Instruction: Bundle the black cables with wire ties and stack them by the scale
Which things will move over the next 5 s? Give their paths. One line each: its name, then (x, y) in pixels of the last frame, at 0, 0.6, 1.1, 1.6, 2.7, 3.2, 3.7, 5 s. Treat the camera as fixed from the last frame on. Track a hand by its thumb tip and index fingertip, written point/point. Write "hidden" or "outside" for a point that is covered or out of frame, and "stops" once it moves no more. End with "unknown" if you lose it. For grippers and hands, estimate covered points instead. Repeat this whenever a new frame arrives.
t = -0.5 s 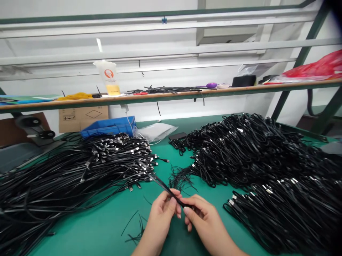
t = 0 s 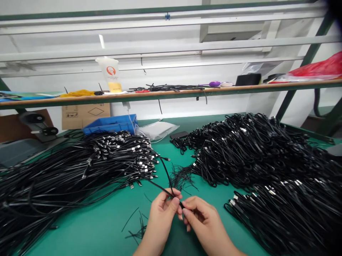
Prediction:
black USB cable: (176, 199) (166, 191) (169, 186) (178, 190) (176, 198) (181, 201) stops
left hand: (181, 196)/(179, 195) (150, 178)/(148, 181) (159, 182)/(153, 183) (172, 186)/(168, 188) (173, 190)/(169, 194) (185, 201)/(179, 203) (187, 201)/(181, 203) (189, 200)/(186, 194)
right hand: (183, 210)/(183, 218) (187, 203)/(182, 204) (202, 182)/(200, 177) (203, 180)/(201, 179) (195, 192)/(187, 194) (193, 202)/(188, 203) (191, 205)/(188, 216) (192, 205)/(191, 215)

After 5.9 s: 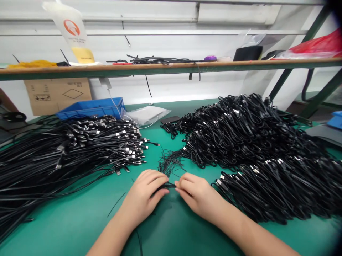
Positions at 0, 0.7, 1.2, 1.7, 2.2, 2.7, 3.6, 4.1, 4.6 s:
black USB cable: (168, 186) (148, 177) (152, 178) (168, 179) (168, 179) (170, 188) (172, 203) (171, 206) (171, 199)
black wire tie: hidden hidden (172, 179) (172, 181) (169, 183) hidden hidden (172, 205) hidden
left hand: (165, 190)/(171, 181) (157, 175)/(158, 178) (160, 176)/(160, 177) (168, 181)/(168, 180) (168, 180)/(168, 179) (173, 188)/(171, 193) (173, 191)/(174, 197) (176, 203)/(174, 201) (177, 202)/(174, 207)
right hand: (178, 188)/(176, 196) (186, 170)/(181, 166) (183, 177)/(177, 180) (178, 180)/(178, 183) (175, 187)/(170, 189) (177, 192)/(170, 195) (179, 194)/(170, 200) (178, 201)/(175, 207) (175, 203)/(182, 210)

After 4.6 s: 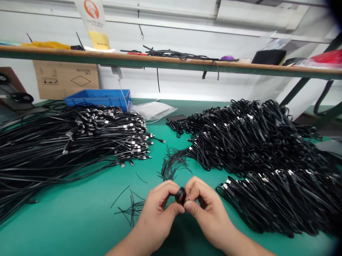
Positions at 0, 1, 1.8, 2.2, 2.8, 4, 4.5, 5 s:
black USB cable: (181, 198) (181, 205) (183, 209) (178, 197) (185, 209) (269, 239) outside hidden
left hand: (188, 201)/(184, 205) (176, 199)/(183, 206) (173, 200)/(184, 206) (182, 197)/(180, 204) (191, 208)/(182, 197) unknown
right hand: (187, 202)/(192, 210) (183, 195)/(190, 207) (182, 198)/(187, 209) (187, 203)/(184, 211) (184, 216)/(172, 184) (262, 240)/(244, 221) outside (247, 200)/(239, 176)

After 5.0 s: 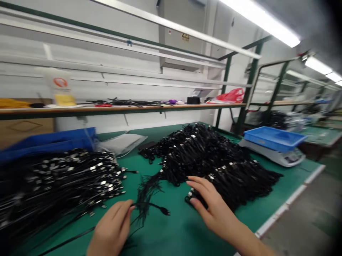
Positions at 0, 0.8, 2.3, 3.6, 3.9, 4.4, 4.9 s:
black USB cable: (134, 206) (78, 203) (141, 209) (130, 198) (136, 195) (146, 209) (144, 207)
left hand: (131, 209)/(135, 203) (75, 201)/(85, 204) (141, 200)/(142, 201) (106, 192)/(101, 202) (122, 195)/(116, 204) (141, 201)/(141, 208) (144, 200)/(140, 209)
right hand: (194, 196)/(188, 182) (178, 170)/(179, 168) (147, 218)/(142, 223) (155, 197)/(152, 196) (164, 182)/(164, 179) (157, 194)/(152, 202) (149, 208)/(149, 213)

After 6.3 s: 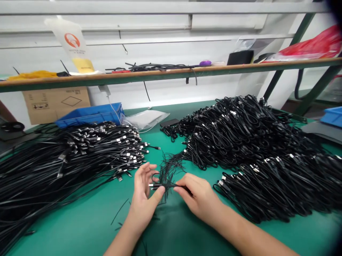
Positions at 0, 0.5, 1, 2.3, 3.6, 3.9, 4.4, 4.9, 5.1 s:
black USB cable: (169, 186) (170, 189) (168, 192) (166, 185) (165, 197) (172, 196) (172, 206) (174, 207) (165, 196)
black wire tie: hidden hidden hidden (170, 187) (167, 198) stops
left hand: (163, 185)/(156, 167) (168, 190)/(175, 188) (165, 192)/(172, 195) (169, 189)/(164, 184) (170, 198)/(167, 203) (172, 190)/(174, 197) (174, 198)/(176, 195) (170, 197)/(172, 204) (168, 192)/(165, 194)
right hand: (176, 189)/(175, 190) (175, 193)/(174, 194) (173, 196)/(171, 196) (176, 184)/(174, 187) (171, 192)/(167, 200) (177, 186)/(173, 194) (175, 192)/(170, 201) (169, 193)/(176, 203) (171, 196)/(169, 193)

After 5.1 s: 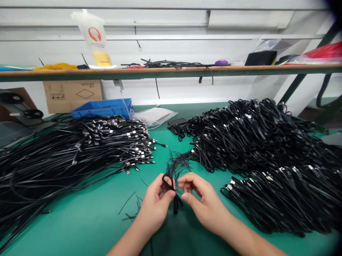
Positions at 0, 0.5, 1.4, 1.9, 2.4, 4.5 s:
black USB cable: (174, 193) (177, 199) (179, 202) (181, 202) (172, 190) hidden
left hand: (178, 189)/(174, 191) (182, 197)/(178, 200) (173, 194)/(178, 201) (173, 194)/(179, 200) (175, 186)/(179, 195) unknown
right hand: (181, 193)/(178, 190) (182, 197)/(184, 206) (177, 197)/(182, 203) (179, 196)/(186, 202) (179, 194)/(181, 199) unknown

